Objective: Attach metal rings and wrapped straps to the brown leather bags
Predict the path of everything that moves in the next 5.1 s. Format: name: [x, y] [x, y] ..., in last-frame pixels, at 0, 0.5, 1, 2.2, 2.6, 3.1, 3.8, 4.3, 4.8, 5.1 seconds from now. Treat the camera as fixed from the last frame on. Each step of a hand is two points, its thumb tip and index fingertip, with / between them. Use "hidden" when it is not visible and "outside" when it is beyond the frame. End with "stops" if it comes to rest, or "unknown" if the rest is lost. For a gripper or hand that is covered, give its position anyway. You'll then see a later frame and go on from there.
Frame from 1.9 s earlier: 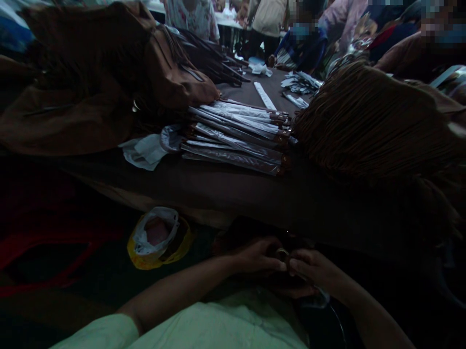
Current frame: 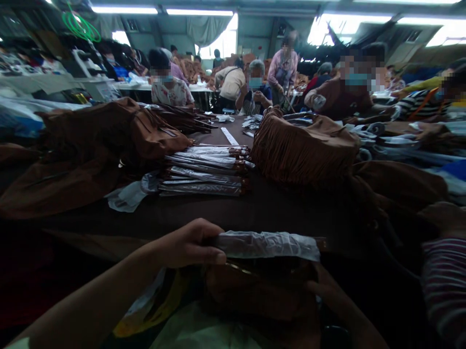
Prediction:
brown leather bag: [262, 296] [265, 297] [263, 298] [254, 286] [256, 278] [252, 283] [250, 287] [251, 285] [249, 292] [249, 294]
plastic-wrapped strap: [262, 245] [253, 245] [268, 238] [236, 210] [219, 209] [219, 223] [214, 225] [211, 227] stops
metal ring: hidden [308, 260] [314, 260] hidden [303, 250] [295, 254] [284, 259] [284, 261] [285, 263] [281, 261]
left hand: [228, 261]/[220, 262] [227, 245]/[215, 248] [246, 230]/[229, 234] [297, 263]/[293, 254] [286, 247]/[278, 236] [294, 254]/[288, 253] [300, 254]/[283, 253] [295, 256]/[282, 254] [292, 274]/[284, 266] [291, 261]/[282, 259]
right hand: [310, 282]/[299, 252] [306, 275]/[303, 261] [303, 258]/[300, 251] [294, 254]/[291, 247] [300, 253]/[294, 240] [288, 256]/[290, 240] [285, 261]/[282, 248] [284, 260]/[281, 249] [284, 270]/[281, 259] [280, 266]/[278, 254]

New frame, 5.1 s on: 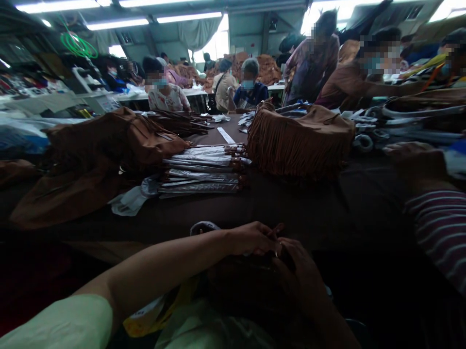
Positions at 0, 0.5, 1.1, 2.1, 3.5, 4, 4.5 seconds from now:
brown leather bag: [246, 286] [244, 290] [247, 280] [245, 285] [245, 297] [243, 299] [243, 301]
plastic-wrapped strap: [205, 226] [200, 231] [201, 223] [204, 220] [192, 238] [188, 242] [187, 242]
metal ring: [277, 252] hidden hidden [272, 251] [268, 261] [267, 263] [262, 265]
left hand: [284, 250]/[277, 250] [286, 239]/[275, 247] [279, 242]/[268, 247] [261, 252]/[263, 249] [262, 267]/[260, 264] [260, 268]/[257, 265] [257, 271]/[254, 269]
right hand: [277, 257]/[275, 246] [272, 253]/[273, 246] [280, 247]/[278, 241] [270, 258]/[273, 247] [268, 267]/[268, 263] [264, 277]/[269, 259] [258, 275]/[266, 274]

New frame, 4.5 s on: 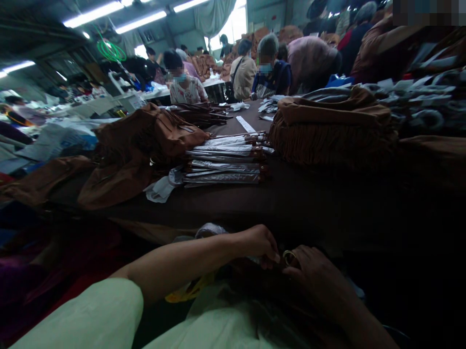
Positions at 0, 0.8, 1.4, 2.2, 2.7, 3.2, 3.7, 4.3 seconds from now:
brown leather bag: [268, 291] [273, 292] [271, 279] [268, 283] [270, 279] [273, 292] [276, 298] [270, 291]
plastic-wrapped strap: [211, 229] [217, 234] [220, 217] [216, 225] [220, 216] [224, 223] [227, 229] [217, 242]
metal ring: [288, 258] [292, 256] [287, 256] [287, 258] [292, 260] [292, 266] [293, 260] [294, 252]
left hand: [283, 264]/[279, 262] [285, 260]/[282, 261] [287, 257]/[279, 256] [285, 260]/[272, 258] [290, 260]/[278, 258] [293, 261]/[282, 261] [300, 276]/[287, 275] [293, 250]/[282, 257]
right hand: [284, 268]/[292, 268] [291, 263]/[296, 267] [287, 265]/[285, 255] [288, 255]/[290, 263] [290, 255]/[291, 263] [289, 260]/[291, 265] [291, 272]/[292, 279] [296, 251]/[299, 260]

